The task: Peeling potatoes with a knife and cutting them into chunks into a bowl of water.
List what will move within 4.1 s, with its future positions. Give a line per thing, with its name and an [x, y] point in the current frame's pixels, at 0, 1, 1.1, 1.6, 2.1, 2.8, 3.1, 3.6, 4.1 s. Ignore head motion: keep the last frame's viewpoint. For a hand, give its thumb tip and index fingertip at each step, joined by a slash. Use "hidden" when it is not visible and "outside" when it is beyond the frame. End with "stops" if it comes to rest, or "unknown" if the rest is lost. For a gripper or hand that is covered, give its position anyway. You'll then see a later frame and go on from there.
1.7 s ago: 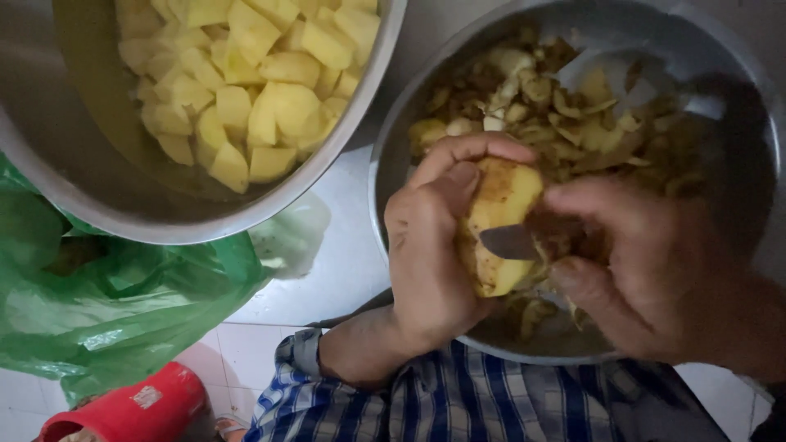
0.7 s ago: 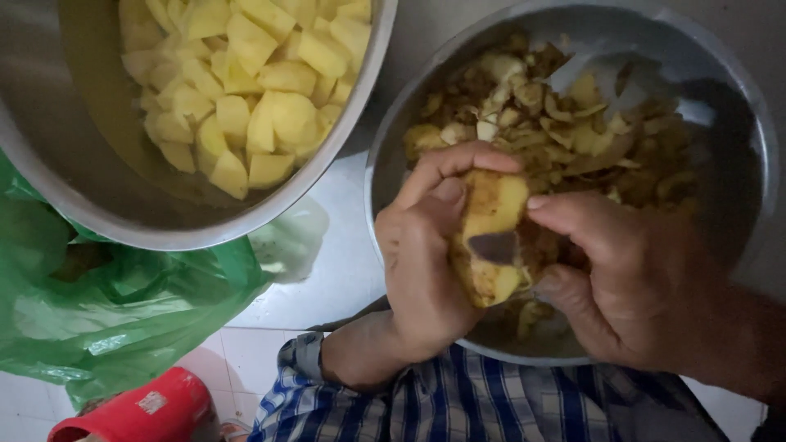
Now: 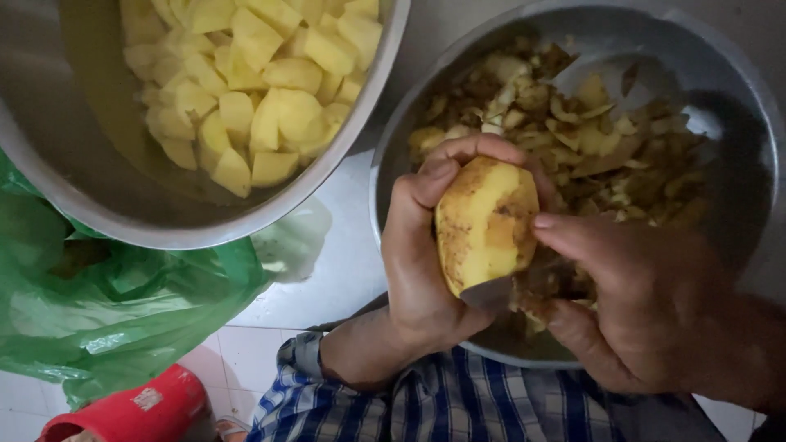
whole yellow potato: [486, 226] [513, 244] [523, 257] [530, 267] [511, 245] [516, 256] [515, 259] [520, 273] [530, 233]
small knife with yellow handle: [513, 290] [534, 263] [535, 284] [564, 243] [529, 288] [539, 276] [536, 283] [535, 274] [614, 108]
left hand: [462, 183]/[509, 156] [480, 191]/[553, 182] [491, 203]/[563, 197] [500, 211]/[569, 199] [469, 210]/[534, 178] [478, 214]/[549, 194] [479, 226]/[543, 195] [488, 218]/[561, 210] [489, 155]/[567, 150]
right hand: [548, 301]/[559, 223] [566, 279]/[584, 223] [576, 293]/[588, 216] [594, 284]/[600, 215] [561, 305]/[568, 228] [581, 294]/[573, 221] [565, 294]/[579, 220] [575, 297]/[586, 220] [689, 189]/[632, 114]

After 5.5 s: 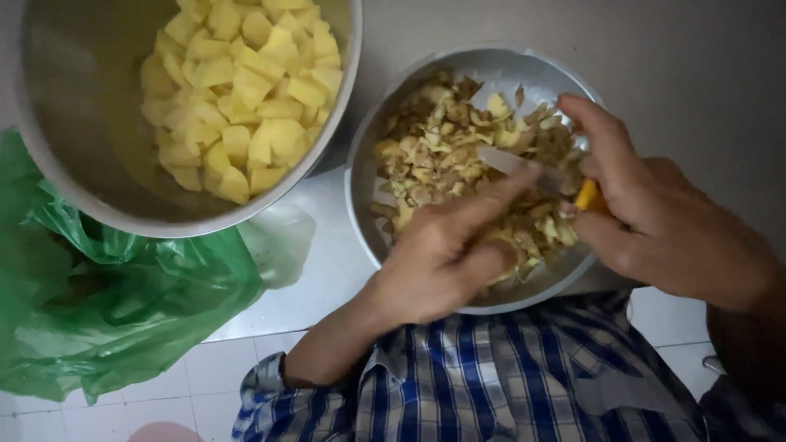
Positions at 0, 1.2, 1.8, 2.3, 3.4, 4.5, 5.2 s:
whole yellow potato: hidden [466, 221] [443, 186] [440, 188] [452, 198] [450, 205] [448, 209]
small knife with yellow handle: [543, 178] [569, 170] [499, 252] [491, 255] [491, 264] [483, 245] [485, 238]
left hand: [503, 247]/[530, 173] [438, 191]/[471, 146] [405, 139]/[455, 124] [383, 143]/[452, 123] [425, 162]/[467, 134] [421, 165]/[469, 149] [415, 163]/[463, 152]
right hand: [579, 216]/[568, 99] [589, 210]/[569, 135] [506, 260]/[506, 208] [502, 273]/[500, 207] [500, 277]/[498, 222] [492, 253]/[490, 215] [499, 261]/[487, 208]

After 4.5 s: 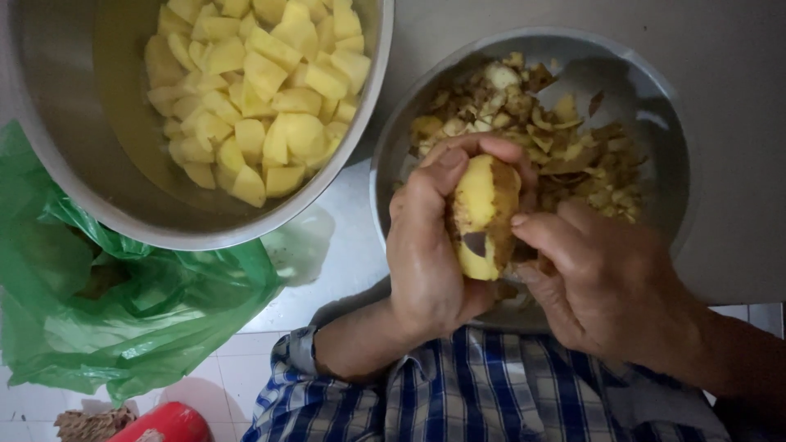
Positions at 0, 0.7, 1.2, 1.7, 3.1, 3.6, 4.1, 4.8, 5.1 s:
whole yellow potato: [485, 215] [482, 217] [477, 210] [471, 202] [480, 218] [476, 211] [488, 227] [486, 230] [491, 234]
small knife with yellow handle: [513, 250] [517, 244] [519, 247] [509, 265] [515, 244] [571, 217] [523, 254] [515, 267] [517, 269]
left hand: [455, 168]/[513, 153] [448, 164]/[504, 155] [440, 156]/[499, 140] [430, 148]/[492, 141] [442, 179]/[497, 156] [439, 143]/[500, 150] [463, 169]/[524, 161] [456, 178]/[524, 170] [463, 179]/[528, 175]
right hand: [523, 259]/[525, 219] [531, 269]/[522, 212] [533, 271]/[518, 200] [520, 280]/[518, 211] [516, 258]/[521, 215] [590, 251]/[567, 188] [528, 272]/[542, 216] [523, 277]/[529, 230] [525, 279]/[526, 228]

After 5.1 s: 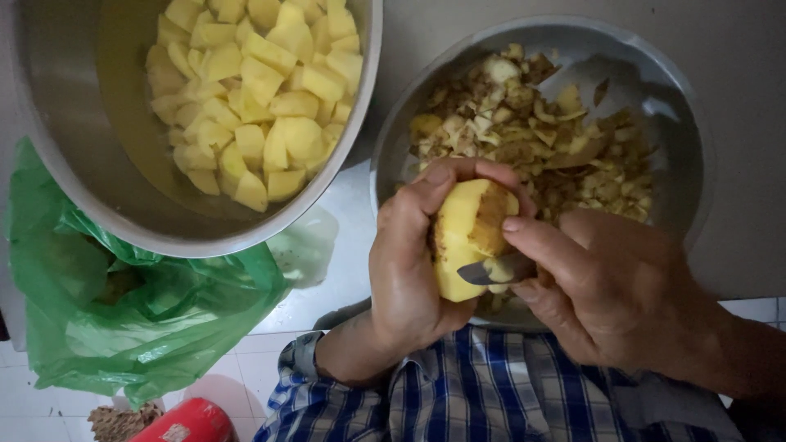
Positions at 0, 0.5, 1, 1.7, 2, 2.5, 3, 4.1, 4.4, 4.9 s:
whole yellow potato: [474, 238] [475, 244] [482, 257] [487, 277] [487, 265] [495, 250] [484, 234] [493, 244] [479, 267] [460, 293]
small knife with yellow handle: [511, 269] [499, 261] [512, 274] [499, 307] [494, 289] [546, 233] [497, 267] [533, 237] [571, 220] [579, 244]
left hand: [443, 183]/[510, 175] [450, 192]/[510, 188] [466, 220]/[530, 221] [472, 228]/[521, 241] [475, 224]/[521, 232] [480, 191]/[519, 204] [444, 177]/[494, 179] [472, 207]/[507, 187] [462, 221]/[506, 235] [424, 277]/[497, 255]
right hand: [521, 279]/[518, 227] [530, 266]/[516, 240] [534, 284]/[528, 244] [532, 295]/[537, 271] [527, 290]/[531, 252] [575, 265]/[535, 205] [520, 280]/[524, 225] [552, 277]/[538, 223] [595, 257]/[577, 187] [592, 278]/[606, 187]

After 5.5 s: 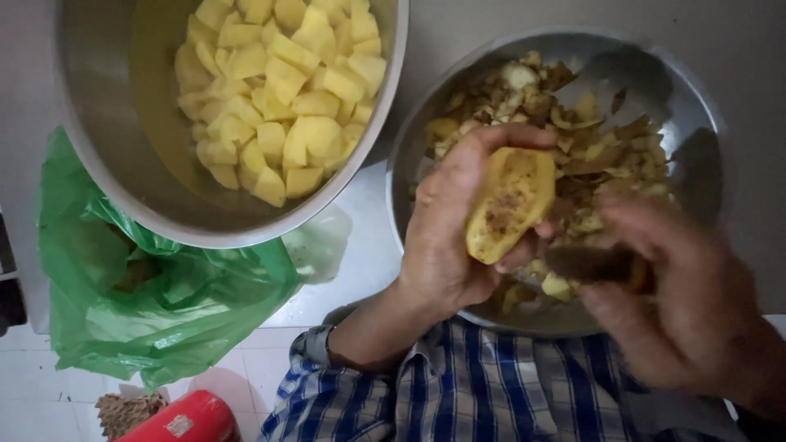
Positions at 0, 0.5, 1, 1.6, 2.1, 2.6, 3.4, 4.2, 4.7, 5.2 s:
whole yellow potato: [510, 204] [504, 194] [508, 194] [513, 199] [516, 212] [520, 208] [511, 216] [526, 239] [521, 241] [501, 196]
small knife with yellow handle: [592, 264] [531, 278] [527, 269] [535, 271] [532, 274] [526, 255] [535, 242] [548, 250] [548, 258] [582, 233]
left hand: [475, 153]/[540, 139] [446, 145]/[525, 111] [470, 150]/[509, 130] [477, 157]/[502, 142] [495, 166]/[528, 143] [490, 162]/[528, 144] [486, 178]/[526, 154] [516, 214]/[558, 193] [512, 254]/[544, 202] [465, 135]/[545, 128]
right hand: [592, 290]/[605, 209] [544, 294]/[553, 236] [537, 284]/[550, 228] [546, 282]/[555, 231] [545, 290]/[556, 228] [541, 270]/[545, 226] [547, 260]/[561, 205] [560, 268]/[568, 226] [564, 284]/[571, 222] [590, 262]/[609, 187]

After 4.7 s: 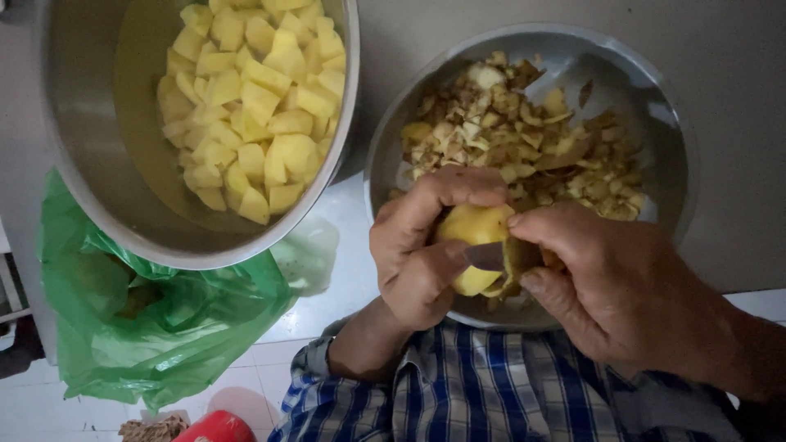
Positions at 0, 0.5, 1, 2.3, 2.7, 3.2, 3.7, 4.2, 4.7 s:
whole yellow potato: [474, 244] [454, 201] [461, 206] [463, 231] [464, 233] [464, 237] [475, 247] [479, 230] [518, 268]
small knife with yellow handle: [511, 257] [543, 229] [501, 241] [506, 268] [508, 255] [497, 247] [503, 231] [569, 193] [542, 169]
left hand: [467, 258]/[492, 204] [412, 145]/[487, 131] [434, 165]/[476, 142] [441, 183]/[488, 165] [442, 185]/[493, 168] [438, 192]/[491, 173] [445, 204]/[504, 182] [460, 168]/[515, 172] [545, 283]/[574, 191]
right hand: [530, 280]/[528, 220] [554, 256]/[562, 181] [518, 259]/[511, 197] [524, 287]/[521, 228] [519, 270]/[524, 217] [512, 263]/[520, 223] [525, 263]/[525, 216] [591, 234]/[587, 148] [581, 217]/[582, 128]

